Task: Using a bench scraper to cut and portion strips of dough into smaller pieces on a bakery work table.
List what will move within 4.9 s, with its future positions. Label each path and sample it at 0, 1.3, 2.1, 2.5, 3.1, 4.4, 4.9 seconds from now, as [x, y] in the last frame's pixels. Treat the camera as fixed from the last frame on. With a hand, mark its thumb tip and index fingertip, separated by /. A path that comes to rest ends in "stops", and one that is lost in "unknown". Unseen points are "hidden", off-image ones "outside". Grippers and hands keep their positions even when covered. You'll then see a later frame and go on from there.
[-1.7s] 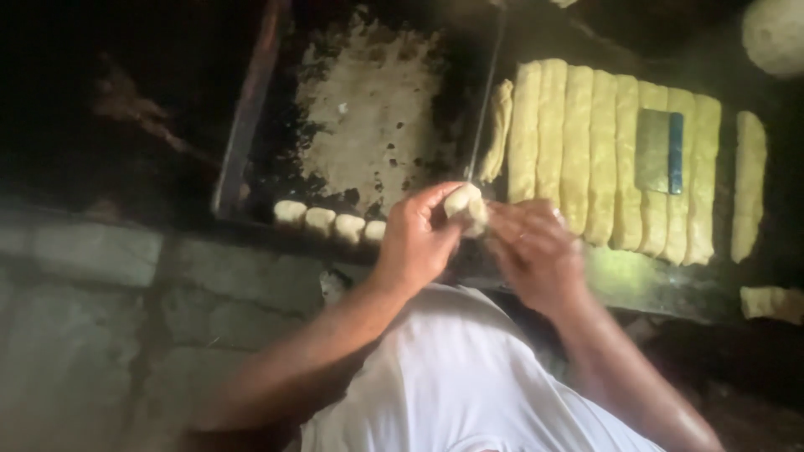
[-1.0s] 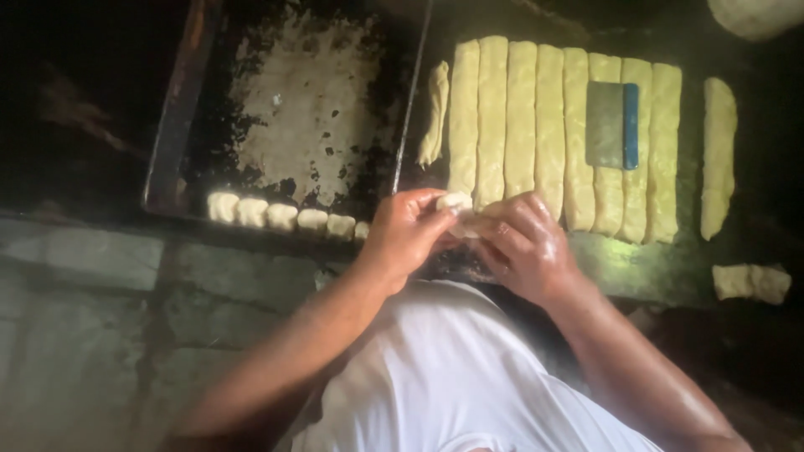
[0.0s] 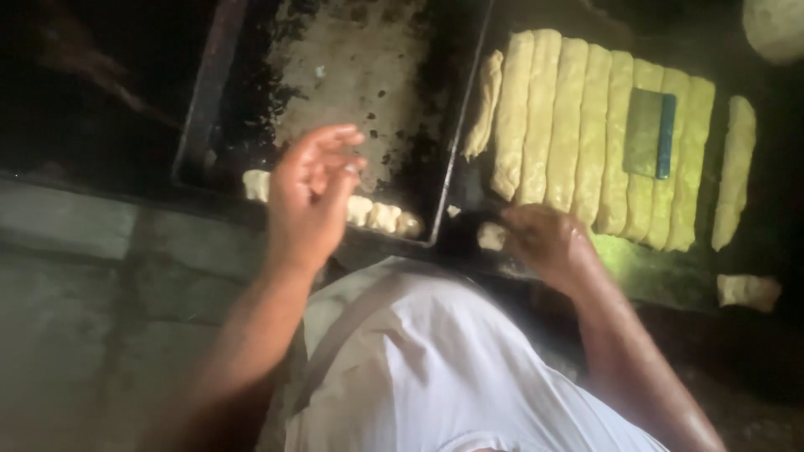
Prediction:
small dough piece: [492, 236] [266, 209] [244, 179] [235, 167] stops
small dough piece: [732, 290] hidden [758, 308] [622, 275] [533, 225] [498, 209] [524, 226]
left hand: [355, 172]/[355, 132] [255, 204]/[258, 211] [488, 175]/[512, 149] [615, 276]/[622, 234] [525, 223]/[526, 205] [475, 212]/[459, 211] [512, 227]/[520, 213]
right hand: [505, 230]/[505, 212] [492, 180]/[487, 170] [777, 320]/[789, 305] [629, 277]/[635, 256] [528, 253]/[536, 241] [517, 211]/[511, 189] [516, 257]/[538, 235]

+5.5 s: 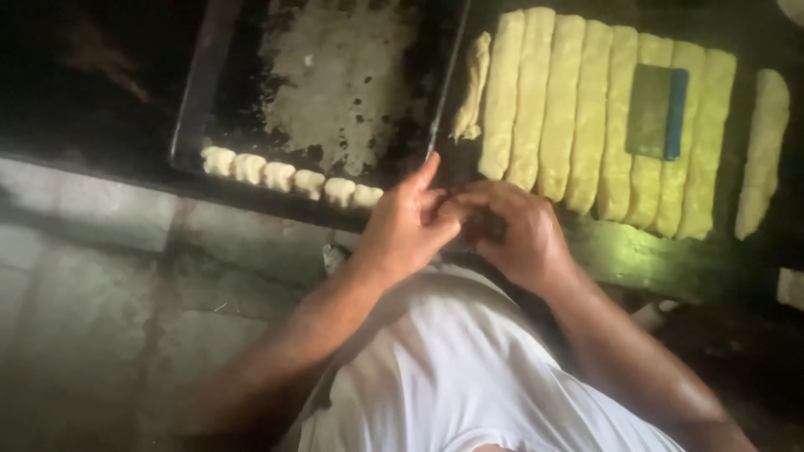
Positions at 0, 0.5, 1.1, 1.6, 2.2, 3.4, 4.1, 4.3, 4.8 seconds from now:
small dough piece: [460, 216] [407, 179] [413, 194] [415, 187] hidden [420, 195] stops
small dough piece: [791, 288] [791, 288] [791, 288] [791, 288] [791, 288] [509, 218] [518, 221] [510, 231] [446, 202]
left hand: [453, 213]/[436, 157] [357, 165]/[356, 138] [414, 179]/[419, 174] [414, 183]/[425, 172] [421, 169]/[421, 161] [519, 200]/[532, 198] [534, 233]/[518, 224] [515, 235]/[501, 231] [446, 212]/[432, 206]
right hand: [480, 231]/[463, 195] [432, 168]/[423, 157] [539, 224]/[535, 214] [580, 243]/[578, 233] [738, 281]/[739, 265] [537, 239]/[542, 217] [542, 223]/[537, 210] [546, 232]/[550, 220] [518, 162]/[524, 131]

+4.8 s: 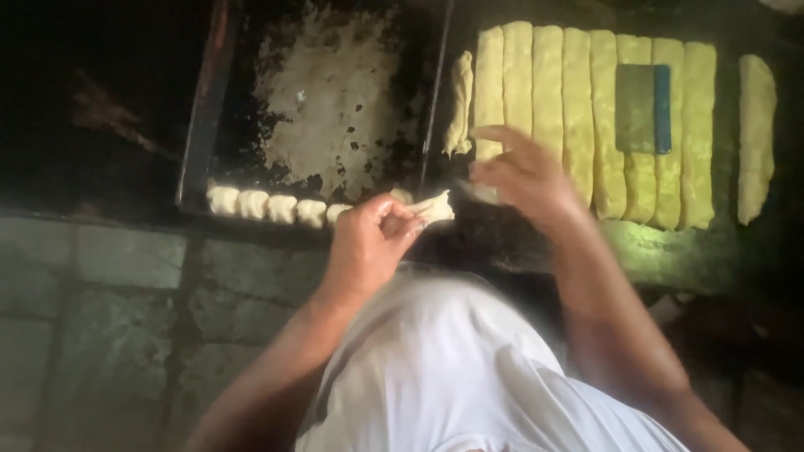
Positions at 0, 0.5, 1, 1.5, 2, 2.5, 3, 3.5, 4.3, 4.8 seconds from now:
long dough strip: [699, 134] [699, 134] [699, 134] [699, 134] [699, 134] [699, 134] [699, 134] [699, 134] outside [690, 255]
small dough piece: [431, 210] [464, 207] [464, 209] [406, 222] [362, 189] [399, 195] [413, 181] [456, 175] [556, 160] [556, 160]
tiny dough scrap: [479, 191] [446, 175] stops
left hand: [422, 221]/[407, 217] [465, 217]/[458, 179] [473, 215]/[480, 200] [409, 211]/[370, 154] [335, 168]/[332, 146] [409, 190]/[409, 178] [412, 172]/[411, 167] [410, 165]/[409, 147] [720, 246]/[749, 239] [599, 234]/[590, 227]
right hand: [489, 165]/[493, 133] [475, 206]/[476, 195] [488, 235]/[476, 227] [444, 225]/[425, 203] [402, 172]/[393, 171] [533, 223]/[522, 216] [628, 236]/[623, 228] [739, 121]/[737, 101] outside outside

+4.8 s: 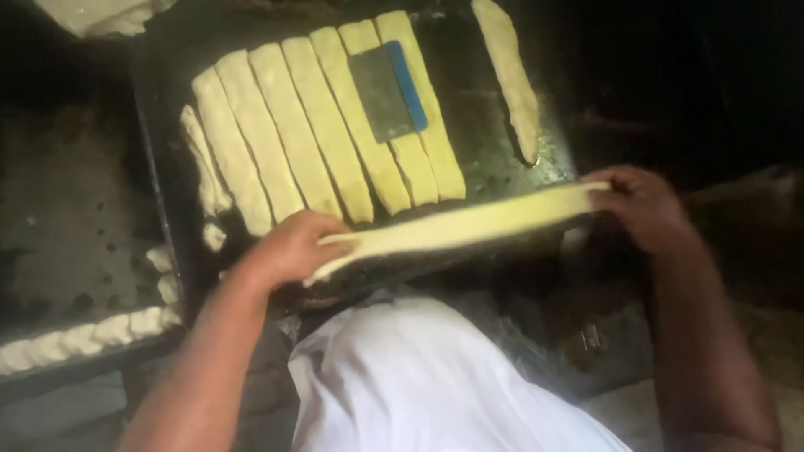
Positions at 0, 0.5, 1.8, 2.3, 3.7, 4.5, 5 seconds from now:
bench scraper with blue handle: [387, 92] [387, 92] [387, 92] [387, 92] [389, 73] [464, 228] [519, 190]
long dough strip: [465, 226] [500, 196] [517, 192] [522, 180] [500, 191] stops
left hand: [358, 259]/[359, 250] [416, 226]/[413, 238] [419, 241]/[417, 231] [407, 236]/[391, 211] [284, 282]/[276, 270] [324, 240]/[319, 225] [322, 237]/[318, 220]
right hand: [607, 208]/[604, 196] [684, 120]/[663, 114] [516, 218]/[517, 183] [451, 240]/[451, 202] [381, 79]/[399, 28] [440, 221]/[451, 193] [511, 177]/[523, 154]

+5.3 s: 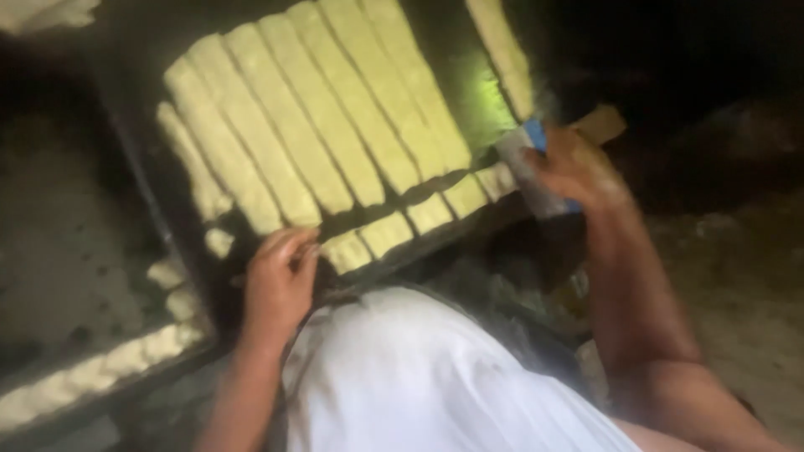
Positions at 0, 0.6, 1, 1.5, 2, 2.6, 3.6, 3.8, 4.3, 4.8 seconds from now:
bench scraper with blue handle: [534, 169] [654, 109] [609, 119] [338, 141] stops
small dough piece: [345, 252] [345, 252] [345, 252] [341, 273] [311, 291] [111, 354] [201, 267] [215, 270] [281, 288] [286, 297]
left hand: [314, 253]/[314, 237] [318, 254]/[320, 238] [318, 257]/[319, 242] [339, 282]/[332, 265] [286, 304]/[287, 287] [134, 364]/[128, 339] [205, 288]/[189, 265] [215, 284]/[198, 260] [276, 295]/[286, 279] [274, 298]/[268, 282]
right hand: [532, 160]/[545, 152] [641, 94]/[663, 85] [625, 102]/[642, 99] [405, 123]/[410, 66] [326, 289]/[321, 276] [244, 293]/[232, 283] [274, 292]/[269, 287] [290, 265]/[270, 252] [289, 288]/[284, 273] [311, 290]/[299, 284]

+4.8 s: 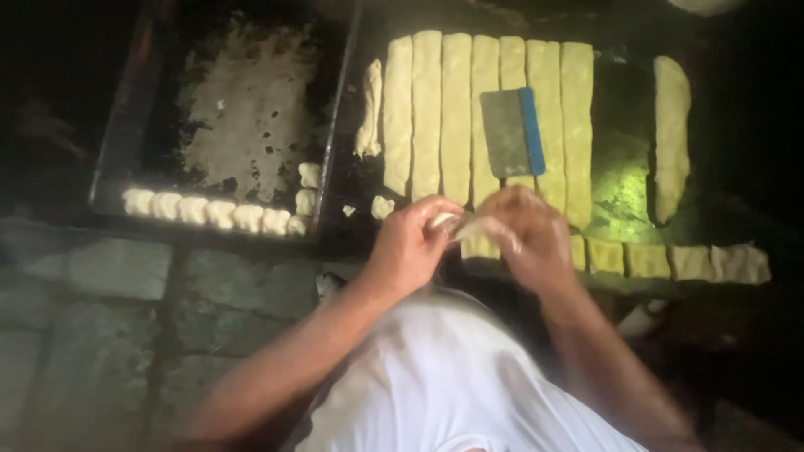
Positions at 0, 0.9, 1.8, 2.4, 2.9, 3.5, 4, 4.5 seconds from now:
small dough piece: [457, 225] [398, 208] [348, 132] [359, 152] stops
small dough piece: [479, 246] hidden hidden hidden hidden [466, 239] [449, 231] [461, 225]
left hand: [452, 219]/[453, 204] [396, 211]/[414, 199] [286, 169]/[271, 129] [350, 153]/[361, 140] [357, 146]/[362, 140] [461, 253]/[461, 227] [433, 222]/[436, 204] [433, 236]/[434, 192]
right hand: [473, 233]/[470, 221] [406, 242]/[405, 215] [351, 126]/[345, 123] [442, 200]/[435, 182] [553, 223]/[551, 209] [466, 247]/[481, 227] [454, 237]/[455, 228] [456, 214]/[451, 205]

